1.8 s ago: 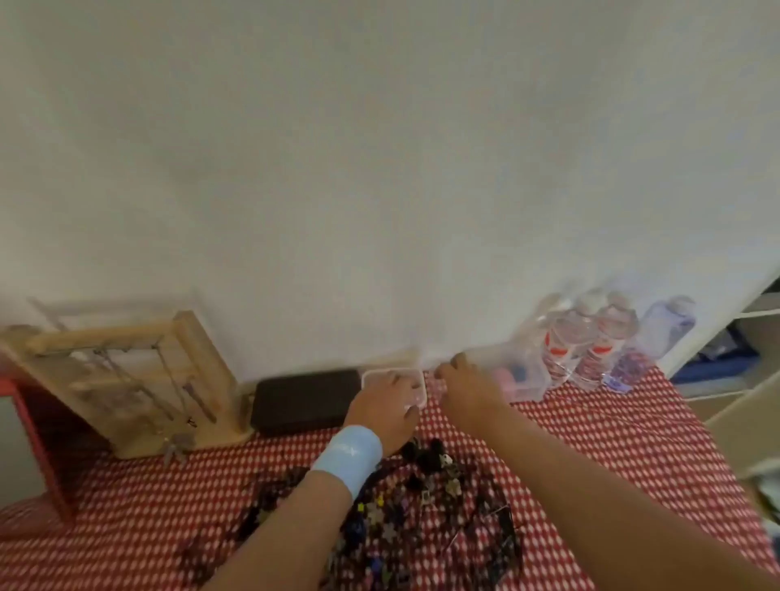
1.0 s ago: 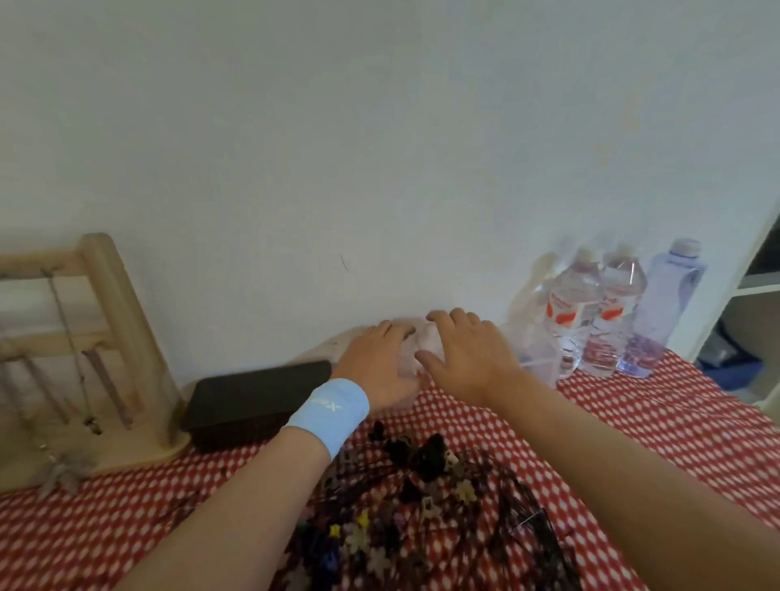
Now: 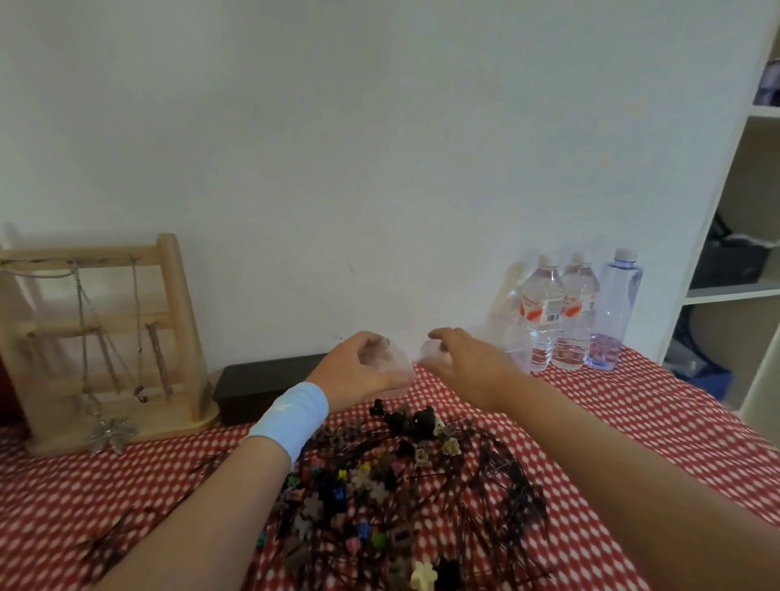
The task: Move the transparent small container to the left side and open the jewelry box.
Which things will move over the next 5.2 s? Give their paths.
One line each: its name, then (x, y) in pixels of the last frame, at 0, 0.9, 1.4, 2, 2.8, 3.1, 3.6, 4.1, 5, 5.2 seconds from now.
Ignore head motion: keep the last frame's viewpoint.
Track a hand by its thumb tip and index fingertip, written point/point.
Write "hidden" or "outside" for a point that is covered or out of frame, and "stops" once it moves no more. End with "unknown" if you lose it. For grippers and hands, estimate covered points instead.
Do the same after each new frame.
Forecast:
small round transparent container: (390, 368) (274, 384) (158, 459) hidden hidden hidden hidden hidden hidden hidden
round transparent lid: (434, 353) (450, 389) stops
dark translucent hinged jewelry box: (266, 388) (266, 388) (266, 388) (283, 387) (285, 387) (283, 382) (286, 386) (290, 379) (287, 386) (283, 396)
left hand: (415, 379)/(389, 347) (299, 401)/(276, 357) (164, 463)/(145, 421) (237, 405)/(252, 378) (256, 394)/(261, 365) (240, 371)/(254, 359) (260, 375)/(269, 363) (265, 357)/(271, 356) (277, 393)/(287, 396) (267, 400)/(273, 395)
right hand: (420, 355)/(429, 332) (292, 370)/(284, 365) (189, 434)/(180, 419) (315, 396)/(304, 374) (304, 393)/(306, 373) (309, 368)/(305, 358) (310, 376)/(304, 355) (314, 369)/(315, 340) (319, 384)/(298, 333) (317, 394)/(296, 337)

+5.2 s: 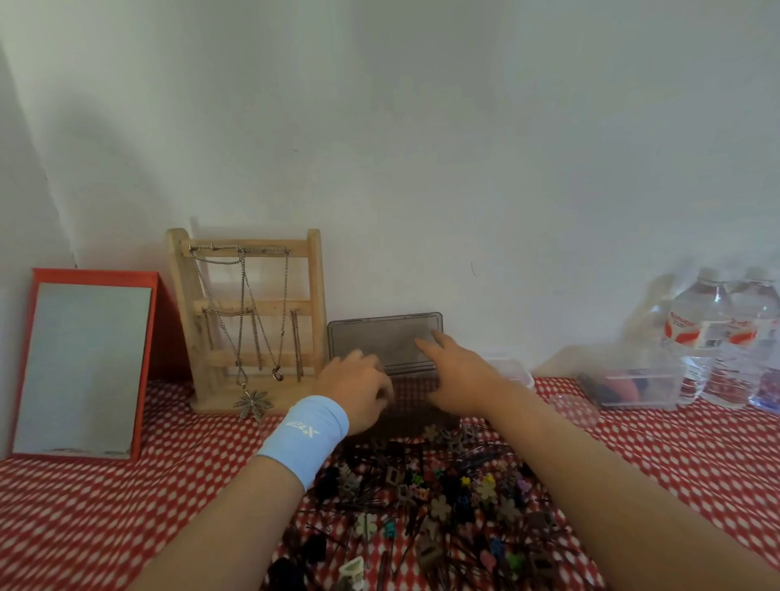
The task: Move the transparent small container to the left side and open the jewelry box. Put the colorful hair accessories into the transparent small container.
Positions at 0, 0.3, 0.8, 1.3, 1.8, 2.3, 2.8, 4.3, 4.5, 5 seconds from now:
left hand: (390, 394)/(393, 390) (395, 389)/(394, 359) (427, 395)/(434, 392) (431, 437)/(446, 423) (403, 373)/(410, 371) (377, 397)/(403, 388) (374, 432)/(393, 425) (347, 468)/(348, 467) (349, 441)/(346, 445) (376, 371)/(381, 358)
right hand: (434, 395)/(415, 335) (434, 399)/(408, 359) (447, 392)/(435, 395) (473, 441)/(453, 426) (441, 380)/(434, 370) (448, 450)/(419, 427) (436, 427)/(422, 423) (379, 483)/(388, 469) (377, 458)/(382, 460) (410, 376)/(399, 350)

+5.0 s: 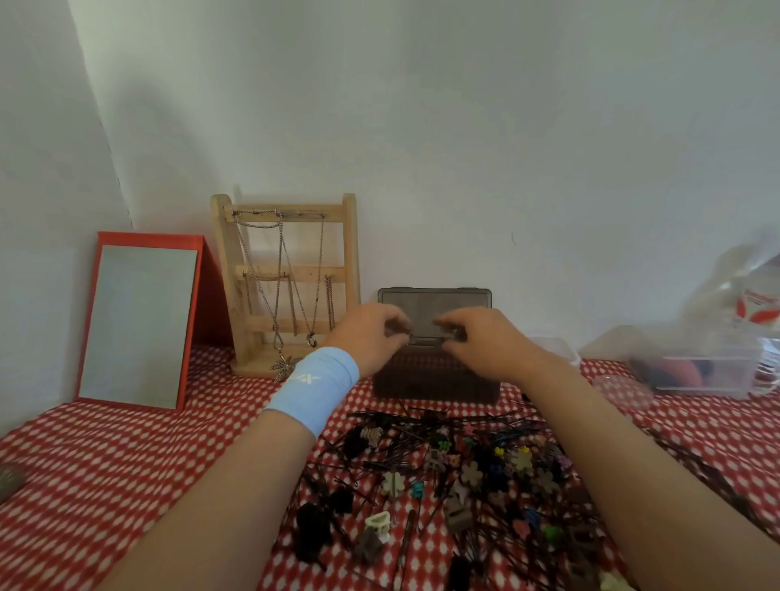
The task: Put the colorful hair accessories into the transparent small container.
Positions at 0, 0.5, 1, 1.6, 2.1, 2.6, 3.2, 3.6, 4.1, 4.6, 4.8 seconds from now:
black claw clip: (355, 444) (355, 444) (354, 443) (352, 402) (331, 394) (365, 362) hidden hidden hidden hidden hidden
left hand: (407, 336)/(413, 324) (363, 432)/(361, 421) (352, 432)/(361, 411) (356, 383)/(359, 398) (326, 383)/(347, 388) (363, 366)/(373, 360) (409, 345)/(416, 322) (417, 396)/(415, 393) (401, 478)/(401, 471) (321, 456)/(346, 482) (317, 470)/(338, 473)
right hand: (442, 344)/(432, 318) (376, 427)/(360, 422) (390, 401)/(367, 401) (402, 401)/(380, 414) (356, 425)/(354, 418) (408, 362)/(398, 375) (438, 347)/(427, 327) (432, 385)/(421, 388) (429, 453)/(425, 441) (402, 444)/(365, 447) (378, 449)/(354, 468)

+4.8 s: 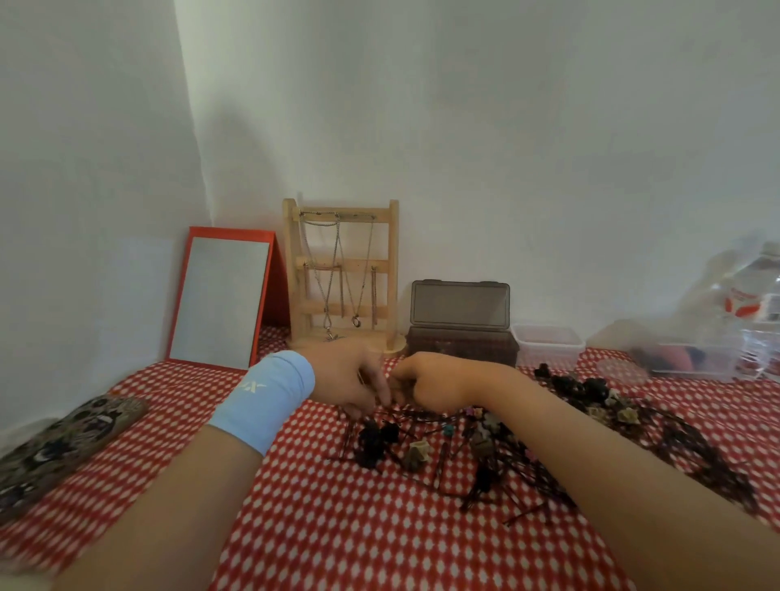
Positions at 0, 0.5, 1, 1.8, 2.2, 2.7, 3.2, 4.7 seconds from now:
white open-frame claw clip: (419, 450) (419, 450) (419, 450) (419, 450) (419, 450) (419, 450) (419, 450) (424, 419)
brown claw clip: (412, 461) (412, 461) (412, 461) (412, 461) (412, 461) (412, 461) (412, 461) (403, 350)
large black flower hair clip: (370, 445) (368, 446) (391, 396) (418, 326) hidden hidden hidden hidden
small black hair clip: (390, 433) (389, 430) (425, 377) (457, 338) hidden hidden hidden hidden
brown square claw clip: (481, 445) (481, 445) (481, 445) (481, 445) (481, 445) (481, 445) (488, 394) hidden
left hand: (375, 402)/(391, 404) (378, 449)/(377, 426) (393, 397)/(390, 389) (420, 334)/(429, 318) (442, 335)/(455, 314) (479, 408)/(476, 404) (469, 417)/(467, 404) (408, 363)/(416, 352)
right hand: (419, 393)/(401, 406) (390, 428)/(378, 419) (419, 374)/(414, 377) (460, 342)/(450, 335) (464, 333)/(458, 308) (487, 410)/(474, 398) (491, 393)/(487, 389) (419, 422)/(411, 418)

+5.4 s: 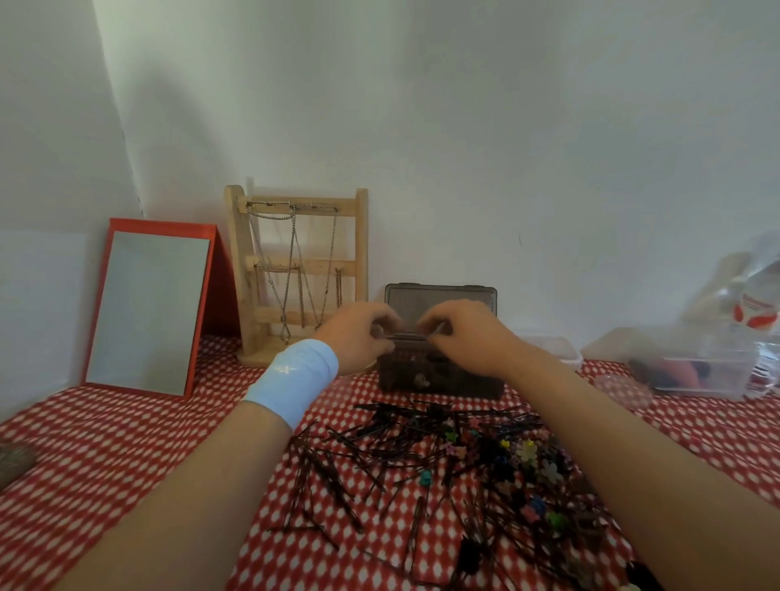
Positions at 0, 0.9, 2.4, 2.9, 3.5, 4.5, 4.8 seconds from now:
left hand: (391, 345)/(403, 330) (362, 372)/(363, 365) (429, 403)/(432, 399) (433, 419)/(432, 418) (420, 420)/(423, 416) (387, 397)/(373, 380) (376, 372)/(380, 363)
right hand: (430, 334)/(414, 327) (395, 401)/(392, 398) (450, 403)/(439, 393) (457, 338)/(447, 315) (441, 429)/(432, 428) (436, 417)/(425, 415) (414, 375)/(405, 375)

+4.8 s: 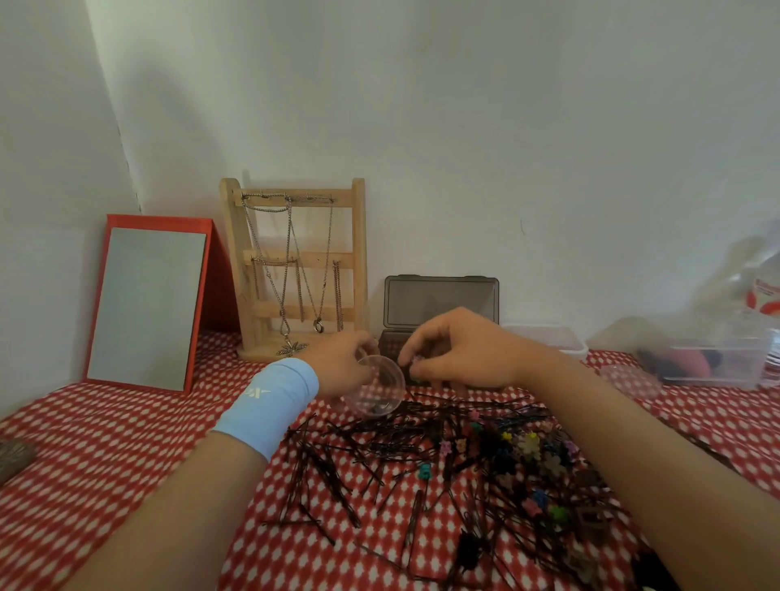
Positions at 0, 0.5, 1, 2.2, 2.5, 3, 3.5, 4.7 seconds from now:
small round transparent container: (374, 386) (402, 407) (423, 394) (418, 394) (418, 394) (418, 394) hidden hidden
left hand: (376, 364)/(380, 355) (410, 395)/(403, 373) (427, 395)/(426, 355) (414, 373)/(425, 367) (430, 415)/(434, 418) (450, 473)/(441, 465) (434, 400)/(434, 393) (458, 448)/(464, 436)
right hand: (413, 367)/(404, 367) (413, 382)/(396, 372) (472, 397)/(455, 397) (450, 416)/(453, 414) (424, 366)/(417, 361) (471, 426)/(457, 426) (454, 441)/(448, 432) (493, 429)/(476, 427)

